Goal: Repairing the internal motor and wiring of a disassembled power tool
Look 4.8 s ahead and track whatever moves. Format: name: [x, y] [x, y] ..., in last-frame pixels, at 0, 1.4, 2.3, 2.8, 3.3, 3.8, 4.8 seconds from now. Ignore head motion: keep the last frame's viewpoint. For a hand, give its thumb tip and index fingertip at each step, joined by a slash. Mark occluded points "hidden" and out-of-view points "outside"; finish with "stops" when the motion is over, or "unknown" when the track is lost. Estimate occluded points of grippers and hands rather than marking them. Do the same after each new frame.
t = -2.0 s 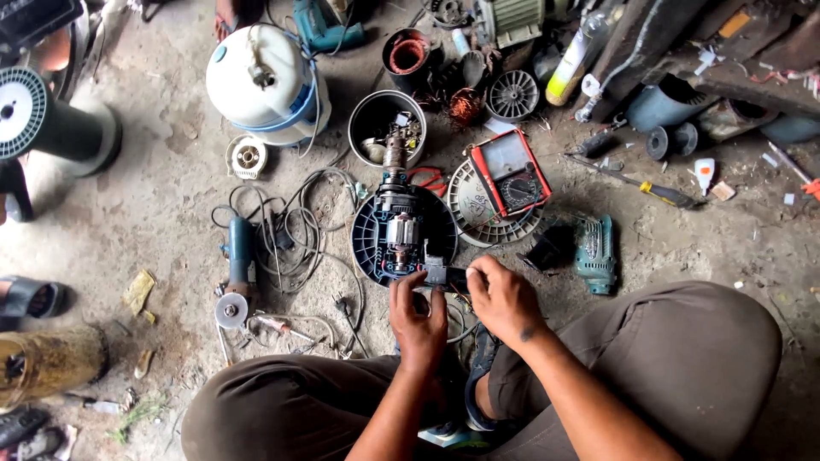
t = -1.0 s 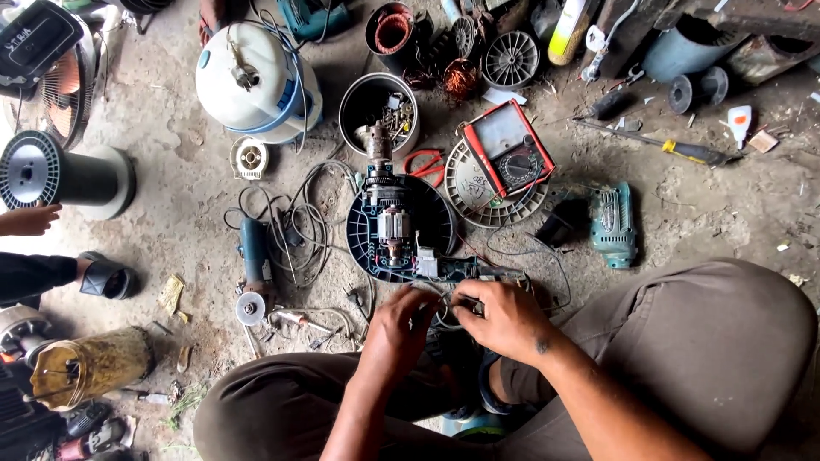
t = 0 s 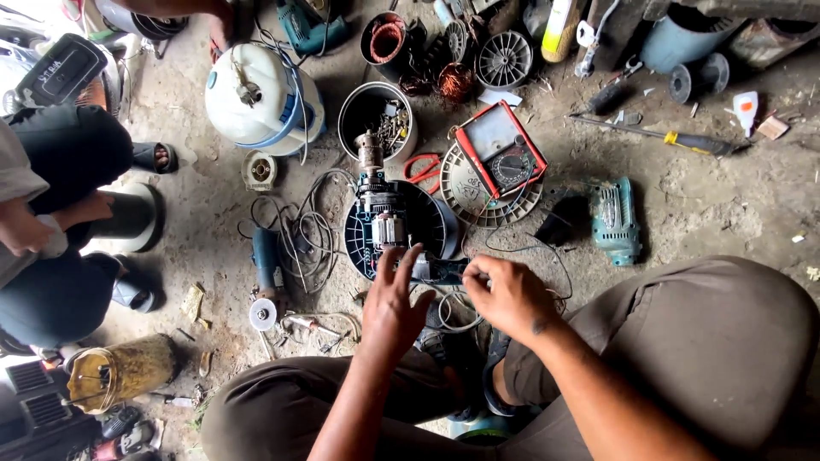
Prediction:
right hand: [469, 279]/[472, 288] [444, 279]/[443, 280] [442, 283]/[445, 289] [450, 282]/[452, 284] [449, 274]/[449, 271] [455, 272]/[447, 267] [451, 266]/[442, 268]

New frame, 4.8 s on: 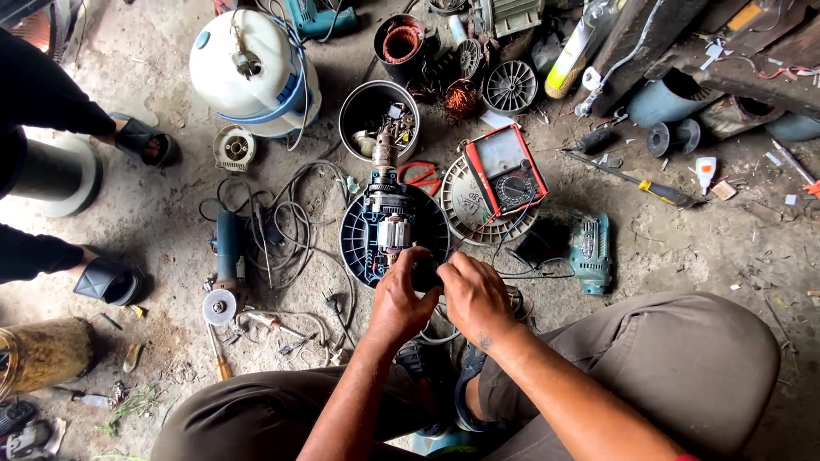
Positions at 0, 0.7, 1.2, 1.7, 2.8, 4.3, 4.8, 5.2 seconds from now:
opened teal electric drill with exposed motor: [393, 232] [393, 228] [396, 227] [401, 221] [401, 216] [402, 222] stops
left hand: [440, 293]/[429, 256] [441, 289]/[428, 254] [438, 291]/[431, 250] [446, 282]/[435, 243] [433, 256]/[444, 243] [441, 280]/[437, 276] stops
right hand: [451, 278]/[442, 278] [456, 294]/[450, 288] [454, 283]/[453, 285] [453, 278]/[456, 283] [465, 290]/[462, 284] [457, 280]/[456, 280] [452, 280]/[445, 276] [449, 278]/[446, 278]

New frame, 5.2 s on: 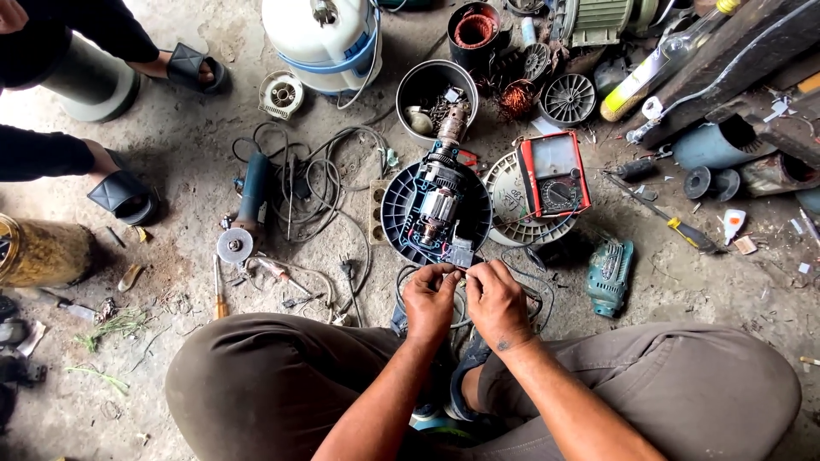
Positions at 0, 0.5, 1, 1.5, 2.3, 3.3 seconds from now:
left hand: [462, 277]/[458, 273] [459, 274]/[456, 273] [450, 277]/[447, 278] stops
right hand: [471, 276]/[469, 275] [469, 277]/[468, 277] [507, 266]/[503, 253] [489, 267]/[482, 263] [482, 274]/[478, 275] [481, 273]/[473, 279]

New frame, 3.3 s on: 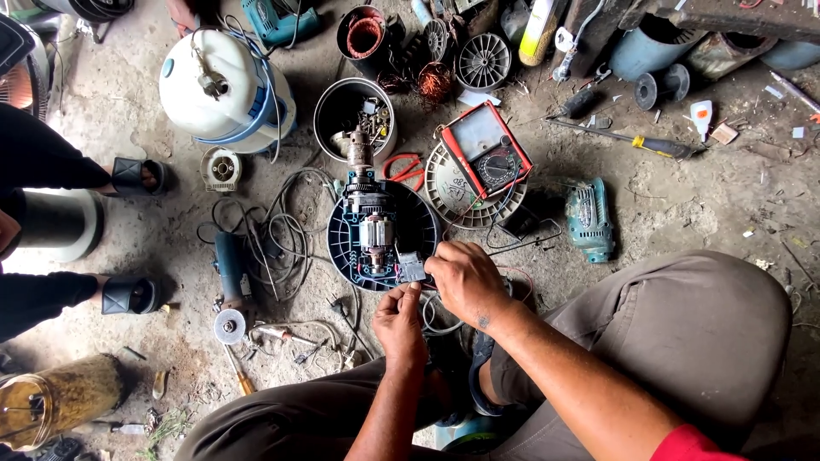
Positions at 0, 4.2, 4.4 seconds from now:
left hand: [413, 284]/[411, 288] [480, 342]/[483, 347] [459, 312]/[464, 320]
right hand: [439, 269]/[434, 277] [522, 315]/[506, 311] [490, 309]/[486, 310]

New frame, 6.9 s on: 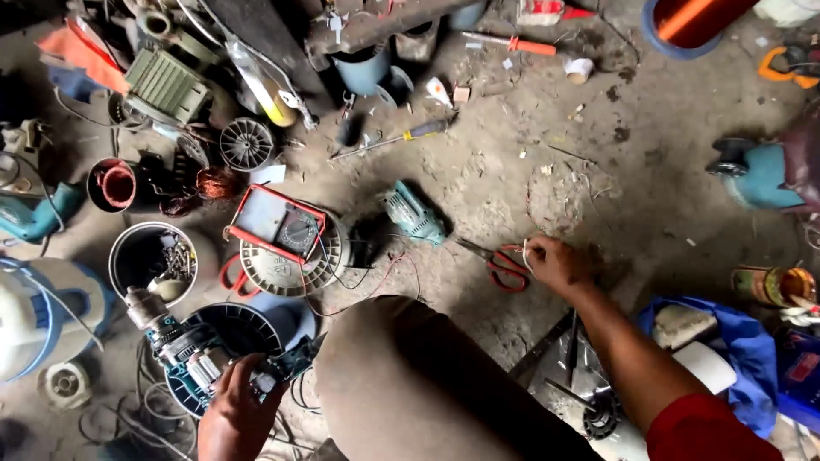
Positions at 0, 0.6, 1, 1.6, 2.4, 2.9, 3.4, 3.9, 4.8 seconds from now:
opened teal electric drill with exposed motor: [205, 365] [236, 332] [239, 334] [242, 327] [244, 336] [247, 334] [243, 339] [242, 339] [240, 347]
large red-handled scissors: [495, 261] [509, 225] [528, 178] [352, 398] [357, 386] [361, 376] [365, 365] [361, 373] [344, 370]
left hand: [281, 388]/[258, 360] [300, 364]/[270, 338] [298, 371]/[270, 350] [306, 362]/[277, 342] stops
right hand: [531, 253]/[531, 252] [520, 234]/[511, 240] [533, 212]/[528, 201] [333, 405]/[363, 421] [342, 403]/[358, 413] [355, 397]/[373, 387] [369, 378]/[382, 378] [357, 390]/[371, 396] [333, 386]/[356, 391]

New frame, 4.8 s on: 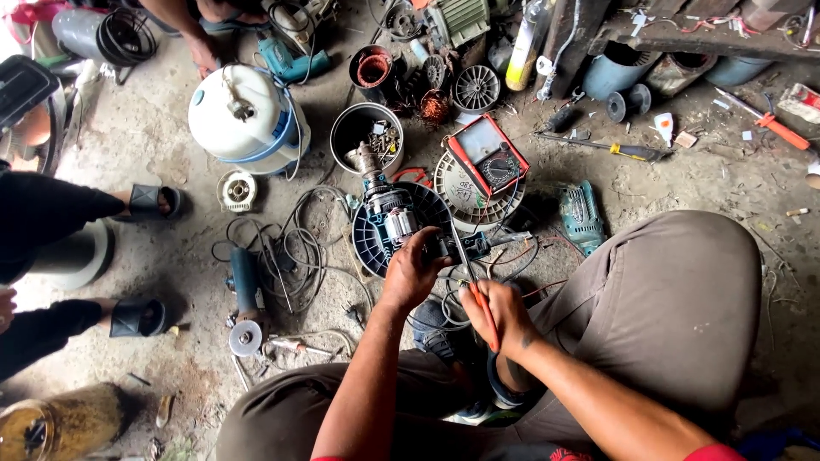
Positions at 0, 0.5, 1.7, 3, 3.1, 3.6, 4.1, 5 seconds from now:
opened teal electric drill with exposed motor: [396, 223] [391, 224] [376, 223] [392, 228] stops
large red-handled scissors: [474, 287] [495, 272] [466, 242] [479, 238] [483, 241] [473, 279] [469, 282] [468, 287]
left hand: [450, 261]/[438, 230] [445, 261]/[432, 228] [437, 274]/[433, 263] [452, 271]/[449, 265] [454, 270]/[450, 265] [446, 262]/[445, 264] stops
right hand: [465, 291]/[479, 307] [482, 279]/[494, 292] [449, 256]/[452, 254] [460, 258]/[468, 246] [460, 254]/[471, 246] [463, 290]/[488, 276] [459, 295]/[485, 282] [459, 287]/[485, 294]

